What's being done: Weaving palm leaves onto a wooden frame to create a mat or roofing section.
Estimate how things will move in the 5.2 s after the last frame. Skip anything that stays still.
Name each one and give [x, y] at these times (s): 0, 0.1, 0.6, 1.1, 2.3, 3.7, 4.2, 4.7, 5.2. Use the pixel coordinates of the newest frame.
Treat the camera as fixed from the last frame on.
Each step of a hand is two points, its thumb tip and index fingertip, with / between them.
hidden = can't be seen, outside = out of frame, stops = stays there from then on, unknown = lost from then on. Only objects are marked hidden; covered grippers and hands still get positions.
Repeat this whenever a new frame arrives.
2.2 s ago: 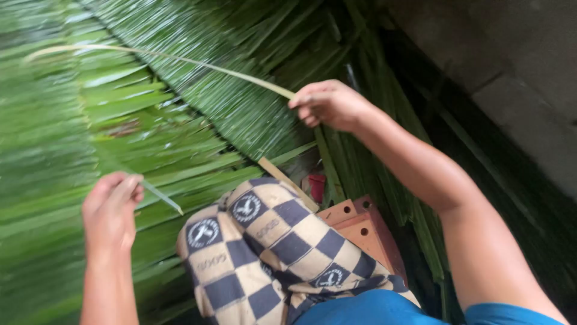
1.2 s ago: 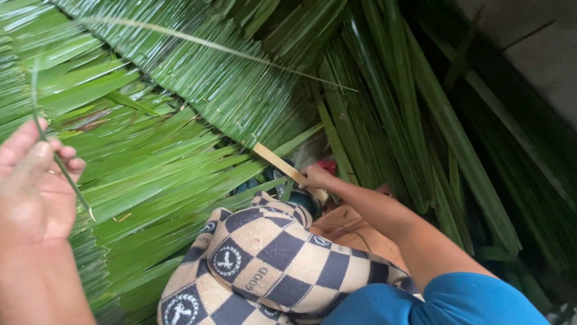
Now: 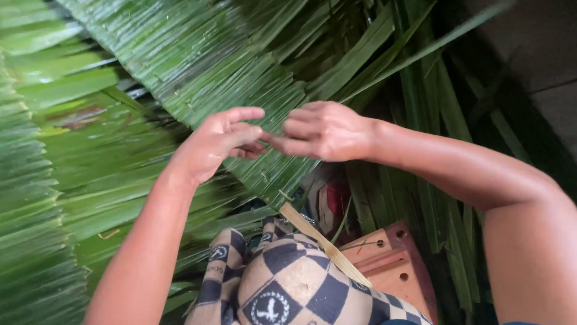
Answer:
thin stitching strip: [406, 63] [408, 56] [361, 82] [348, 85] [311, 111] [300, 113] stops
palm leaf panel on a wooden slat: [221, 77] [221, 77] [225, 103] [232, 107] [231, 103] [236, 106] stops
left hand: [259, 133]/[265, 115] [235, 129]/[243, 127] [249, 177]/[239, 176] [258, 178]/[254, 178] [244, 181]/[237, 189] [252, 169]/[250, 158] [251, 164]/[252, 150] [251, 162]/[255, 153] [252, 169]/[253, 159]
right hand: [279, 146]/[274, 139] [289, 118]/[295, 120] [285, 144]/[288, 143] [277, 154]/[282, 152] [262, 167]/[267, 165] [256, 152]/[260, 150] [260, 154]/[257, 156] [265, 156]/[261, 157] [266, 159]/[264, 159]

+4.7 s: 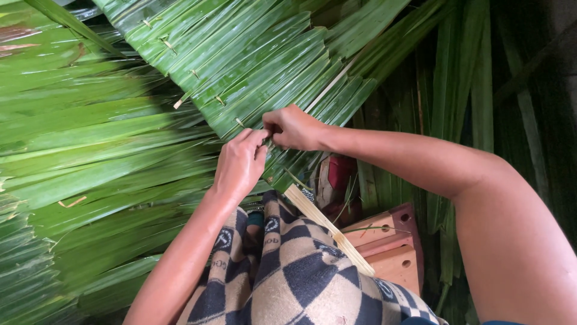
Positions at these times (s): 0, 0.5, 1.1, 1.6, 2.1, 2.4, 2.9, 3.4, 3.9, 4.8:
thin stitching strip: [328, 87] [328, 87] [329, 89] [327, 92] [311, 95] [308, 91] [310, 90] [311, 89] [308, 90] [311, 85]
left hand: [261, 147]/[268, 135] [262, 155]/[263, 141] [265, 148]/[268, 147] [266, 159]/[267, 152] [268, 166]/[270, 164] [266, 167]/[267, 168] [270, 163]/[269, 166] [268, 163]/[268, 165] [267, 162]/[266, 163] [256, 156]/[257, 148]
right hand: [277, 138]/[271, 138] [277, 140]/[273, 138] [281, 140]/[281, 136] [285, 144]/[287, 141] [285, 152]/[285, 149] [283, 152]/[282, 152] [279, 150]/[287, 151] [279, 153]/[290, 152] [274, 150]/[282, 150] [276, 133]/[277, 122]

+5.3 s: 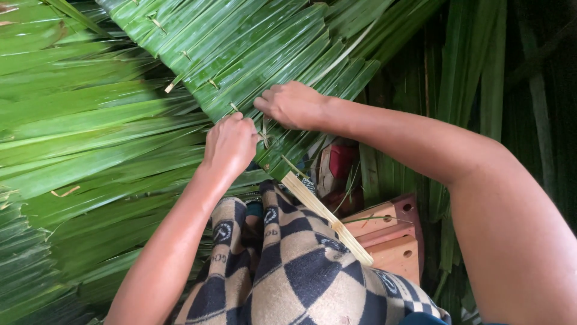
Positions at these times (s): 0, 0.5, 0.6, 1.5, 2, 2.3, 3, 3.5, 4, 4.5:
thin stitching strip: [335, 63] [303, 64] [306, 61] [353, 64] [376, 78] [401, 113] [397, 107] [441, 124] [395, 96] [398, 108]
palm leaf panel on a wooden slat: [241, 56] [241, 56] [241, 56] [241, 56] [241, 56] [241, 56] [249, 46] [240, 35] [229, 6] [235, 18]
left hand: [253, 137]/[250, 137] [251, 136]/[247, 131] [246, 132]/[246, 130] [246, 132]/[239, 138] [239, 124]/[229, 135] [238, 122]/[237, 123] [260, 131]/[243, 124] [254, 137]/[257, 132] [252, 116]/[238, 112] [247, 118]/[238, 120]
right hand: [265, 116]/[269, 107] [269, 128]/[266, 115] [267, 129]/[264, 115] [258, 104]/[268, 100] [285, 107]/[295, 105] [295, 163]/[299, 168] [283, 171]/[289, 175] [292, 176]/[292, 142] [295, 158]/[295, 162] [296, 179]/[303, 176]

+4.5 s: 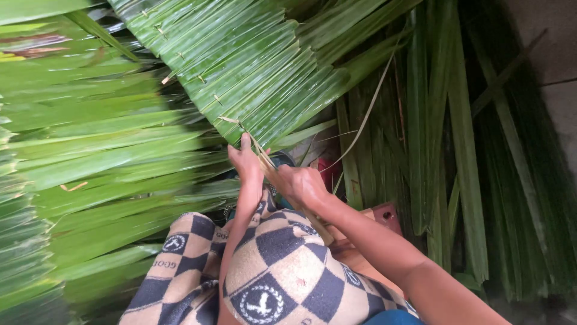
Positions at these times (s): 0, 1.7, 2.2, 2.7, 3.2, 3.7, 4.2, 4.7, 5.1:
thin stitching strip: [365, 122] [543, 54] [538, 100] [392, 314] [567, 89] [507, 28] [487, 39] [481, 61] [479, 67]
palm leaf panel on a wooden slat: [239, 54] [104, 78] [104, 78] [104, 78] [208, 68] [210, 72] [220, 76] [220, 79] [222, 80]
left hand: [244, 132]/[237, 135] [203, 89]/[213, 104] [219, 78]/[224, 91] [245, 122]/[218, 65] [249, 149]/[244, 150] [249, 149]/[246, 148] stops

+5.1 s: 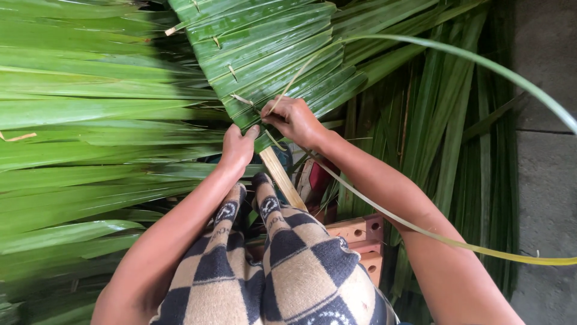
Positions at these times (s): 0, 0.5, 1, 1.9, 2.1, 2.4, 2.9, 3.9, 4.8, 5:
thin stitching strip: [554, 107] [546, 125] [537, 117] [518, 106] [512, 115] [500, 124] [464, 140] [469, 136] [462, 151] [469, 140]
palm leaf panel on a wooden slat: [261, 45] [265, 44] [268, 47] outside outside outside outside [282, 5] [290, 9] [287, 10]
left hand: [256, 128]/[253, 127] [255, 125]/[250, 125] [254, 125]/[250, 122] [256, 111]/[241, 109] [252, 114]/[237, 108] [251, 115]/[236, 109] [251, 124]/[235, 109] [253, 125]/[241, 114] stops
right hand: [263, 119]/[264, 118] [260, 118]/[261, 115] [261, 117]/[265, 118] [282, 138]/[280, 129] [272, 136]/[268, 125] [264, 135]/[264, 126] [289, 149]/[283, 136] [264, 130]/[266, 126] stops

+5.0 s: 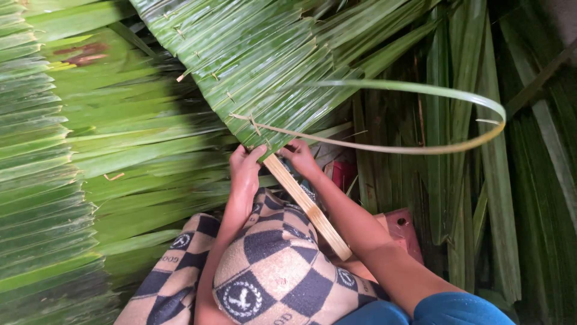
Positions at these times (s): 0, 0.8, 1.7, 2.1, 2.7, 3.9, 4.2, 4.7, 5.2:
thin stitching strip: [500, 117] [503, 126] [461, 135] [485, 93] [476, 85] [468, 160] [466, 177] [407, 165] outside
palm leaf panel on a wooden slat: [248, 54] [247, 57] [246, 44] [245, 41] [238, 44] [239, 56] [239, 56] [239, 54] [237, 59]
right hand: [274, 150]/[272, 144] [270, 145]/[272, 140] [261, 149]/[263, 140] [259, 148]/[265, 149] [260, 161]/[251, 156] unknown

